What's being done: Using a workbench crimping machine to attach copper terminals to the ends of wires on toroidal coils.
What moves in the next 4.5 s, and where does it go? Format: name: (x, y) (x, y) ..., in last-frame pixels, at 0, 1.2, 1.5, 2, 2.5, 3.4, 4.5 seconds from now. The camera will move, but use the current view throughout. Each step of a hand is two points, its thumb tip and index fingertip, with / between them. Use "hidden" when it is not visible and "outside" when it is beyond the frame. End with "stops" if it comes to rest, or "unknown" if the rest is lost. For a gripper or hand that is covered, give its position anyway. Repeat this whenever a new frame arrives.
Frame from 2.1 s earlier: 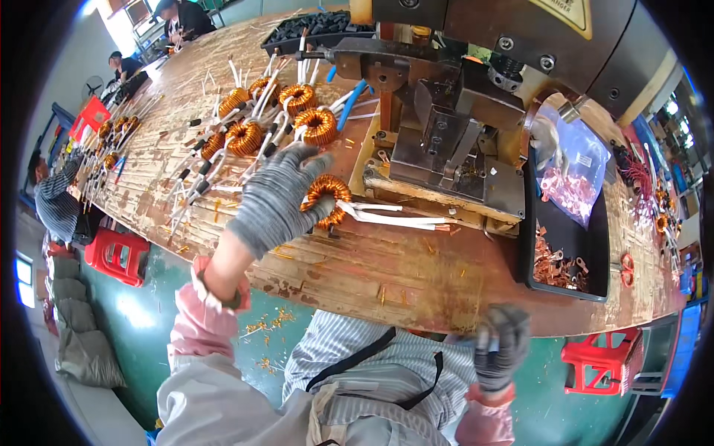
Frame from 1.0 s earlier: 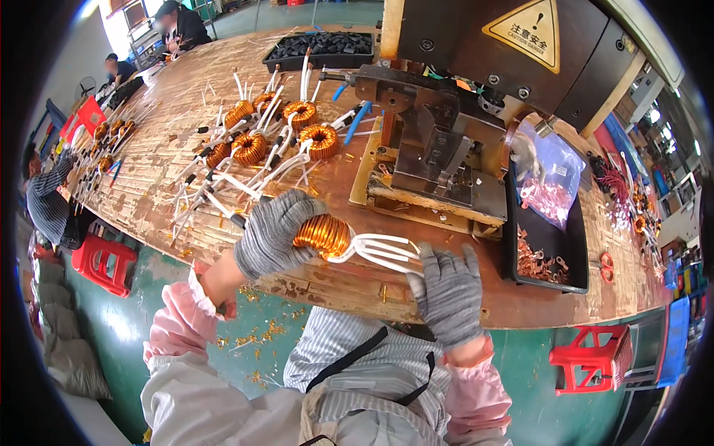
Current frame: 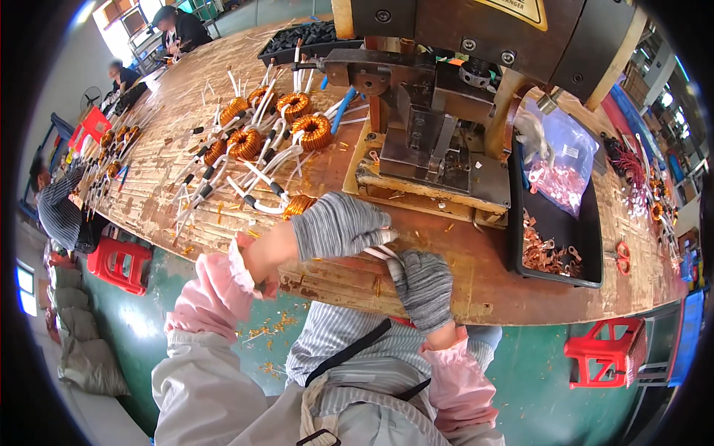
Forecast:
toroidal copper coil with white leads: (301, 210) (297, 206) (301, 210) (308, 215) (306, 214) (251, 185) (269, 169)
left hand: (390, 235)/(376, 228) (384, 224)/(391, 216) (377, 229)/(387, 216) (356, 255)/(378, 240) (358, 256)/(373, 244) (294, 248)/(305, 208) (269, 187)/(291, 166)
right hand: (391, 262)/(402, 260) (391, 262)/(401, 258) (393, 259)/(403, 256) (394, 262)/(404, 259) (388, 270)/(397, 265) (367, 290)/(374, 269) (423, 286)/(401, 264)

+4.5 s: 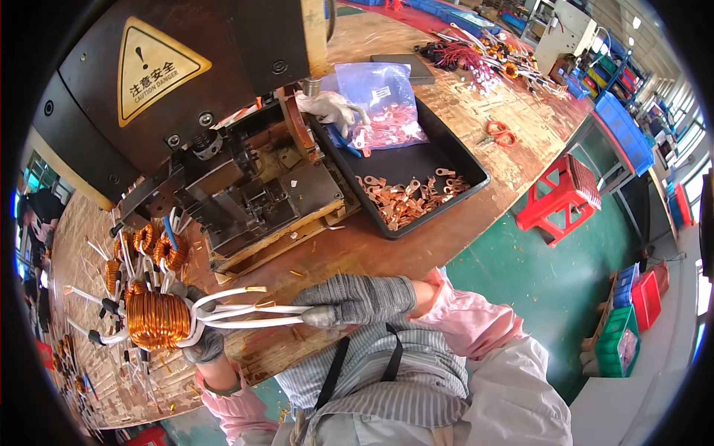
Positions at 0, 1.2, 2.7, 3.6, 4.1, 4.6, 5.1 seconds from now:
toroidal copper coil with white leads: (157, 319) (155, 280) (171, 292) (164, 291) (160, 302) (167, 304) (162, 300)
left hand: (174, 323)/(173, 295) (153, 309)/(167, 257) (140, 321)/(151, 267) (132, 309)/(145, 264) (128, 316)/(145, 257) (181, 337)/(205, 297) (197, 310)/(199, 289)
right hand: (313, 322)/(290, 314) (275, 273)/(293, 261) (385, 182)/(392, 167) (326, 222)/(321, 215) (278, 291)/(289, 322) (280, 316)/(278, 317) (274, 312)/(277, 304)

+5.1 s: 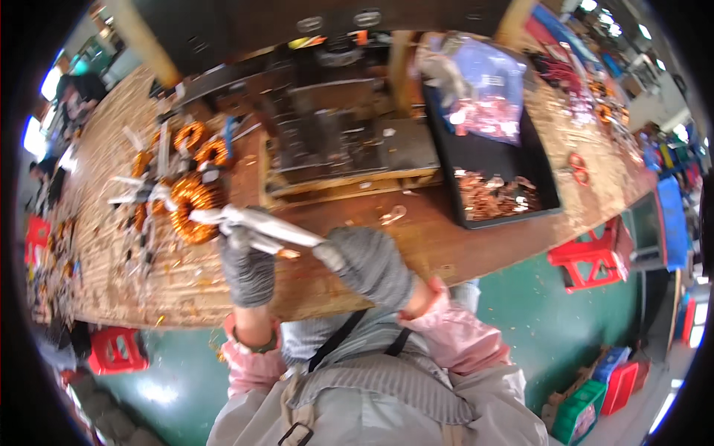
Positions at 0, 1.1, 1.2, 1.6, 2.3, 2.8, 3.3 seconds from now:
toroidal copper coil with white leads: (196, 209) (195, 185) (194, 187) (193, 189) (188, 192) (174, 188) (183, 185)
copper ring terminal: (393, 215) (383, 223) (382, 223) (348, 226) (335, 216) (343, 178) (345, 155)
left hand: (234, 231)/(242, 208) (230, 192)/(235, 186) (228, 193)/(235, 185) (228, 195)/(232, 183) (229, 197)/(233, 186) (222, 181)/(221, 168) (212, 172)/(214, 161)
right hand: (321, 259)/(325, 250) (393, 228)/(393, 213) (386, 235)/(388, 221) (348, 241)/(348, 218) (353, 227)/(346, 214) (368, 178)/(360, 170) (361, 150)/(353, 143)

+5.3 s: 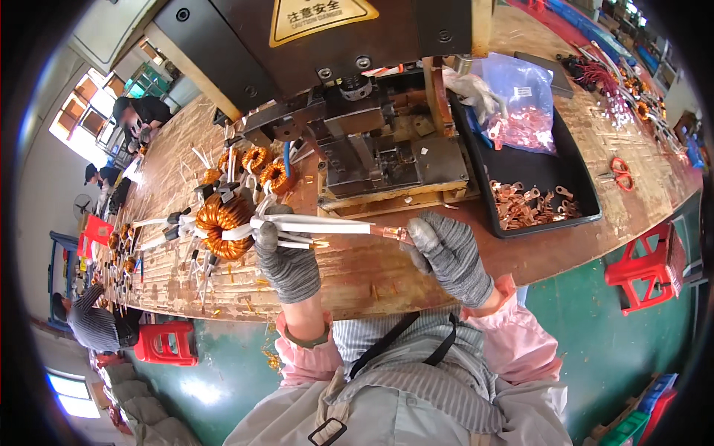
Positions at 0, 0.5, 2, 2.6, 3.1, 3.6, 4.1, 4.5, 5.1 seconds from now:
toroidal copper coil with white leads: (226, 225) (242, 242) (351, 245) (651, 146) (648, 151) stops
toroidal copper coil with white leads: (278, 177) (278, 177) (278, 177) (278, 177) (278, 177) (278, 177) (270, 256) (265, 258) (235, 294)
copper ring terminal: (394, 232) (415, 251) hidden hidden hidden hidden hidden hidden hidden
left hand: (264, 227)/(263, 216) (269, 250)/(277, 232) (402, 272)/(388, 247) (371, 300)/(356, 264) (291, 253)/(280, 233) (257, 213)/(247, 201) (272, 292)/(260, 272) (287, 267)/(264, 249) (220, 321)/(230, 283)
right hand: (406, 246)/(400, 229) (475, 162)/(477, 150) (427, 288)/(427, 280) (636, 196)/(641, 193) (643, 187)/(644, 185) (596, 231)/(596, 224) (548, 264)/(549, 254) (450, 302)/(447, 295) (342, 343)/(330, 289)

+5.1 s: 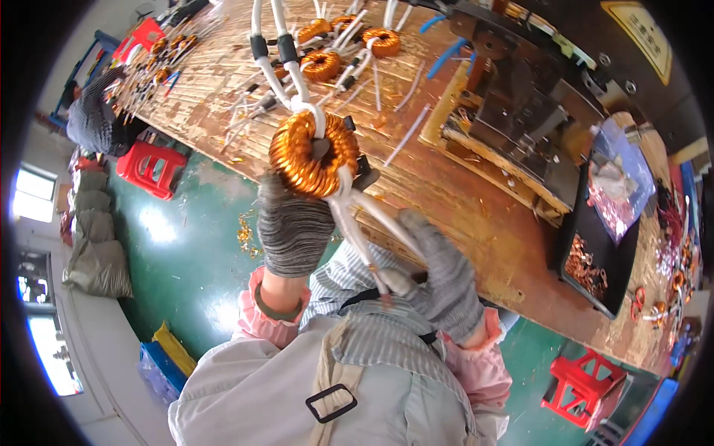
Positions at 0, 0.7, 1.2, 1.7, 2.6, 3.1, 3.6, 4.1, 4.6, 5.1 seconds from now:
toroidal copper coil with white leads: (316, 154) (381, 172) (385, 159) (396, 174) (409, 167) (405, 169) (398, 171) (380, 175) (366, 179) (362, 142)
copper ring terminal: hidden hidden hidden hidden (608, 229) (520, 242) (500, 253) (492, 262) (492, 260) (510, 235)
left hand: (261, 174)/(296, 136) (393, 231)/(401, 194) (413, 231)/(435, 207) (411, 226)/(429, 202) (415, 214)/(428, 187) (418, 217)/(427, 190) (410, 218)/(425, 191) (413, 219)/(426, 192) (393, 214)/(419, 190) (417, 193)/(444, 162)
right hand: (385, 277)/(413, 215) (449, 264)/(455, 236) (451, 256)/(458, 232) (464, 268)/(476, 276) (609, 237)/(611, 229) (529, 251)/(532, 240) (513, 257)/(513, 246) (503, 270)/(501, 259) (506, 262)/(499, 257) (526, 241)/(517, 233)

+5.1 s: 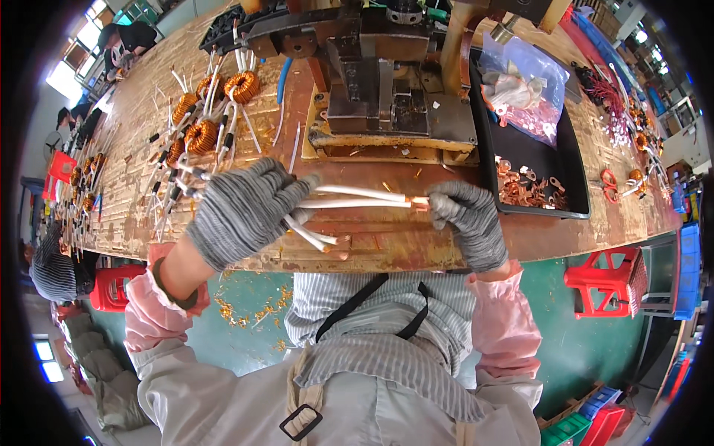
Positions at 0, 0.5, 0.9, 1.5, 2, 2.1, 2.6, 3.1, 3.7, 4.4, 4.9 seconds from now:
toroidal copper coil with white leads: (232, 201) (214, 111) (226, 91) (226, 90) (216, 99) (220, 96) (207, 112) (322, 211) (548, 261) (638, 179) (638, 179)
copper ring terminal: (419, 202) (396, 121) (387, 114) (389, 104) (379, 109) (382, 108) (375, 120) (456, 194) hidden hidden hidden
left hand: (303, 216)/(311, 175) (264, 132)/(276, 98) (261, 122)/(270, 92) (257, 122)/(271, 88) (253, 121)/(272, 89) (263, 119)/(273, 90) (252, 132)/(264, 100) (330, 241)/(332, 219) (385, 255)/(385, 152) (267, 253)/(267, 232) (277, 253)/(277, 240)
right hand: (436, 199)/(427, 195) (421, 116)/(408, 110) (411, 113)/(400, 106) (402, 96)/(393, 93) (469, 85)/(462, 83) (483, 90)/(476, 87) (496, 97)/(495, 93) (355, 240)/(347, 197) (548, 292)/(545, 280) (597, 176)/(596, 174) (587, 195)/(602, 196)

